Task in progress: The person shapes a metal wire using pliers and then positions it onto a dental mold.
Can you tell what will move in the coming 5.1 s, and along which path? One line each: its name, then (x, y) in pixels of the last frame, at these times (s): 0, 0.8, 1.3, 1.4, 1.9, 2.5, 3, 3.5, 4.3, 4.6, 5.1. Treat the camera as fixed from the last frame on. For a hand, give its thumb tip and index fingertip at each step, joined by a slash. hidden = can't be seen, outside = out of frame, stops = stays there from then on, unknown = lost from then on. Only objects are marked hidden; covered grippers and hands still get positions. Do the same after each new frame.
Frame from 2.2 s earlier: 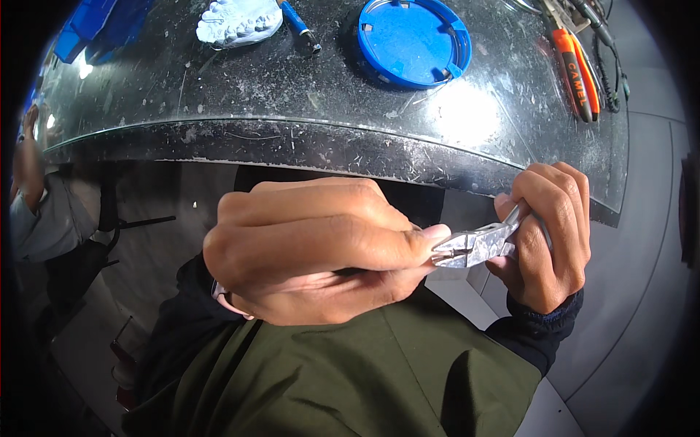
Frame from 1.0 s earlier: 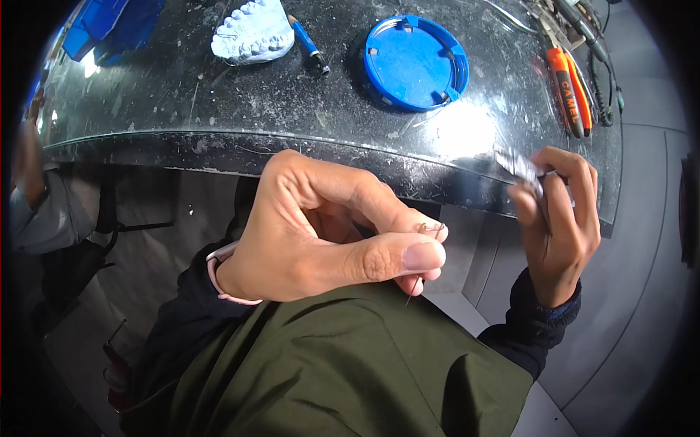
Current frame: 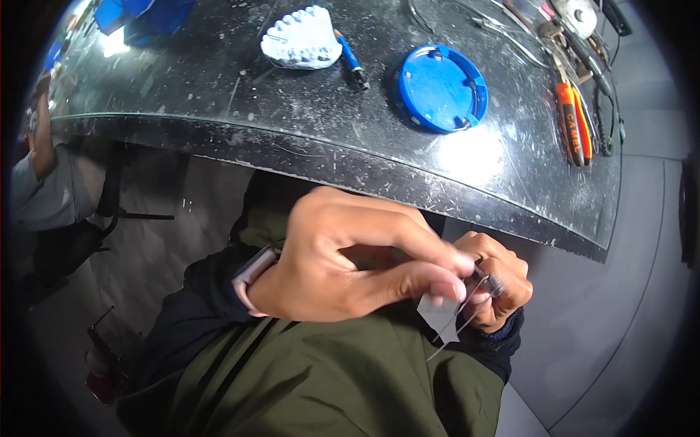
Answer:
steel pliers: (489, 283) (441, 266) (458, 248) (488, 237) (483, 195) (440, 231) (431, 234) (432, 234) (447, 238) (558, 198) (524, 226)
thin bent metal wire: (472, 295) (402, 287) (442, 229) (433, 218) (431, 238) (433, 166) (427, 183) (435, 190) (428, 148) (449, 186) (426, 207)
left hand: (451, 297)/(456, 278) (408, 259)/(423, 249) (426, 241)/(411, 222) (432, 223)/(406, 216) (435, 268)/(397, 244) (421, 182)/(395, 180) (412, 188)/(397, 180) (419, 193)/(408, 183) (422, 143)/(405, 174) (445, 178)/(416, 205) (400, 215)/(406, 206)
right hand: (452, 296)/(468, 280) (407, 275)/(424, 271) (423, 250)/(442, 249) (445, 251)/(446, 248) (420, 272)/(423, 249) (442, 262)/(397, 290) (434, 264)/(395, 296) (430, 257)/(400, 296) (455, 261)/(411, 281) (474, 245)/(505, 260) (432, 210)/(488, 246)

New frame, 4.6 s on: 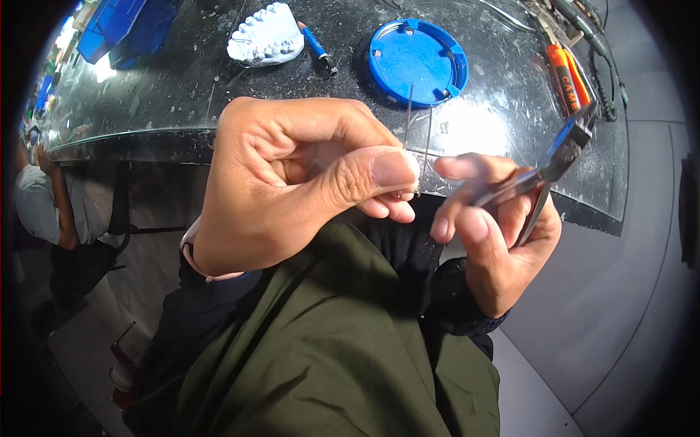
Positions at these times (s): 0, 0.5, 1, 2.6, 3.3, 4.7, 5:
steel pliers: (556, 162) (518, 197) (487, 239) (466, 239) (440, 232) (586, 181) (628, 177)
thin bent metal wire: (417, 158) (403, 186) (472, 265) (461, 257) (453, 230) (440, 156) (442, 198)
left hand: (406, 148)/(386, 185) (376, 198)/(381, 187) (439, 238)/(435, 261) (410, 244)/(432, 248) (418, 225)/(433, 209) (416, 161)/(426, 158) (407, 224)/(417, 208)
right hand: (461, 224)/(503, 238) (413, 190)/(477, 224) (432, 258)/(430, 240) (407, 251)/(426, 229) (412, 267)/(391, 270) (464, 177)/(548, 233) (480, 200)/(537, 187)

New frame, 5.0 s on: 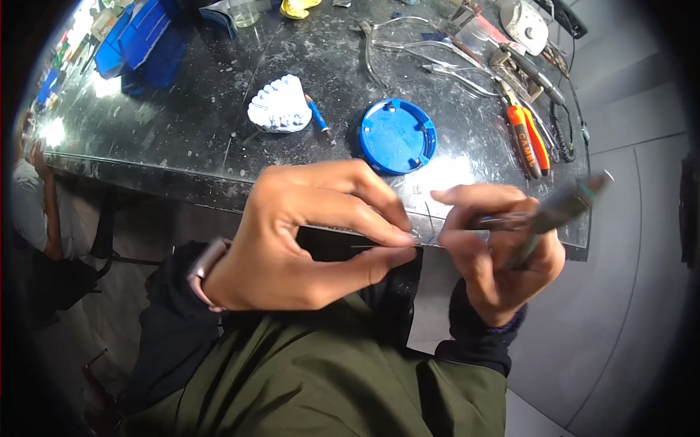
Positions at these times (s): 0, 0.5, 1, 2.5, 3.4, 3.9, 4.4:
steel pliers: (550, 214) (492, 263) (479, 253) (517, 230) (545, 228) (561, 153) (548, 56)
thin bent metal wire: (413, 243) (463, 256) (462, 258) (469, 228) hidden hidden (399, 63)
pale blue dental mold: (280, 105) (280, 105) (280, 105) (280, 105) (280, 105) (280, 105) (351, 74)
left hand: (389, 261)/(397, 250) (453, 291)/(457, 294) (451, 293)/(440, 294) (428, 239)/(442, 238) (403, 84)/(402, 72) (283, 145)/(294, 61) (375, 116)/(373, 70)
right hand: (439, 243)/(480, 230) (431, 268)/(421, 233) (430, 272)/(432, 245) (479, 241)/(475, 225) (492, 187)/(507, 194) (478, 146)/(519, 181) (410, 67)/(478, 89)

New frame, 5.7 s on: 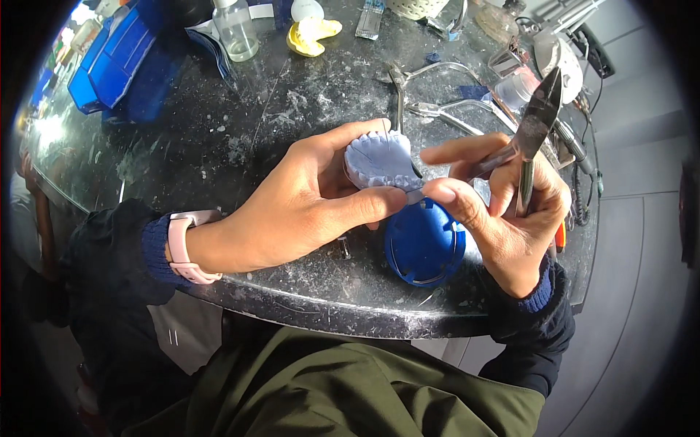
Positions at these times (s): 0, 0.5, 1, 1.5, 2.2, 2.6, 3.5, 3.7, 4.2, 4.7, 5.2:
steel pliers: (533, 129) (504, 143) (545, 87) (601, 260) (406, 393) (409, 388) (432, 358) (421, 348) (408, 356) (414, 371) (430, 350)
thin bent metal wire: (400, 169) (394, 171) (415, 214) (446, 288) (400, 381) (400, 375) (411, 353) (403, 372) (401, 357) (412, 373) (426, 345)
left hand: (399, 199)/(397, 134) (400, 199)/(383, 115) (375, 205)/(399, 122) (389, 296)/(391, 294) (395, 410)/(403, 398) (407, 402)/(405, 394) (383, 370)/(394, 367) (389, 371)/(389, 382) (401, 376)/(394, 386) (411, 394)/(410, 396) (426, 386)/(415, 365)
right hand: (427, 196)/(502, 211) (418, 186)/(477, 209) (479, 140)/(536, 175) (496, 340)/(538, 332) (416, 419)/(393, 418) (419, 405)/(409, 405) (435, 381)/(434, 377) (407, 365)/(415, 355) (393, 365)/(407, 356) (397, 379)/(401, 372) (410, 363)/(409, 357)

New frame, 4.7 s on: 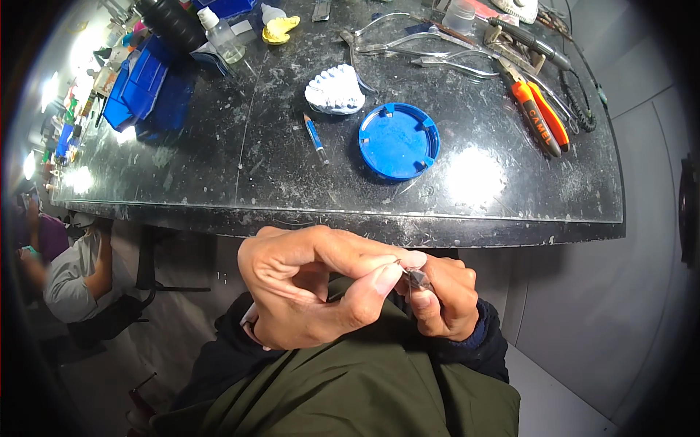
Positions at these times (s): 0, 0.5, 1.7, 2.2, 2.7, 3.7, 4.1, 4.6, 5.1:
steel pliers: (418, 281) (430, 252) (483, 51) (466, 56) (483, 33) (484, 28) (478, 23) (467, 26) (464, 32)
thin bent metal wire: (401, 265) (411, 231) hidden hidden (390, 49) (375, 70) (382, 71) stops
pale blue dental mold: (335, 90) (335, 90) (335, 90) (336, 93) (359, 61) (365, 69) (356, 56) stops
left hand: (389, 273)/(383, 269) (411, 269)/(389, 237) (345, 140)/(355, 119) (347, 123)/(341, 63) (389, 85)/(378, 56) (379, 89)/(376, 53) (369, 71)/(368, 47) (373, 88)/(367, 41) (371, 87)/(362, 42)
right hand: (397, 289)/(405, 286) (407, 266)/(411, 268) (428, 124)/(511, 134) (412, 83)/(469, 100) (418, 50)/(478, 62) (411, 75)/(466, 72) (408, 78)/(460, 74) (403, 79)/(451, 74) (398, 82)/(449, 81)

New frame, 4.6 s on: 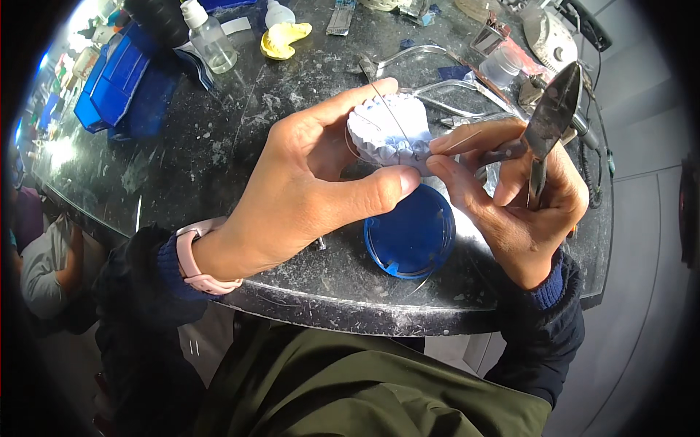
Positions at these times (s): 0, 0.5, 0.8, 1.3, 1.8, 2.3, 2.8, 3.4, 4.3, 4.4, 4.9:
steel pliers: (544, 131) (538, 138) (568, 124) (528, 120) (522, 115) (574, 145) (561, 141) (558, 144) (558, 110) (549, 101) (539, 107)
thin bent metal wire: (417, 154) (413, 158) (409, 152) (409, 153) (410, 152) (415, 160) (416, 162) (416, 163) (439, 139) (439, 137) (432, 137)
pale blue dental mold: (389, 131) (386, 128) (385, 126) (385, 128) (384, 127) (386, 129) (386, 130) (385, 132) (371, 139) (360, 132) (359, 152)
left hand: (403, 185)/(400, 91) (401, 180)/(393, 90) (394, 166)/(394, 94) (394, 166)/(392, 99) (396, 172)/(378, 78) (396, 177)/(372, 73) (396, 180)/(374, 74) (397, 182)/(378, 78) (377, 184)/(367, 58) (365, 179)/(365, 49) (380, 138)/(371, 126)
right hand: (440, 167)/(505, 192) (432, 172)/(500, 201) (460, 165)/(521, 191) (431, 172)/(497, 199) (428, 170)/(499, 197) (449, 178)/(517, 199) (438, 170)/(507, 195) (441, 173)/(505, 199) (452, 161)/(521, 184) (452, 156)/(523, 180) (452, 153)/(515, 191)

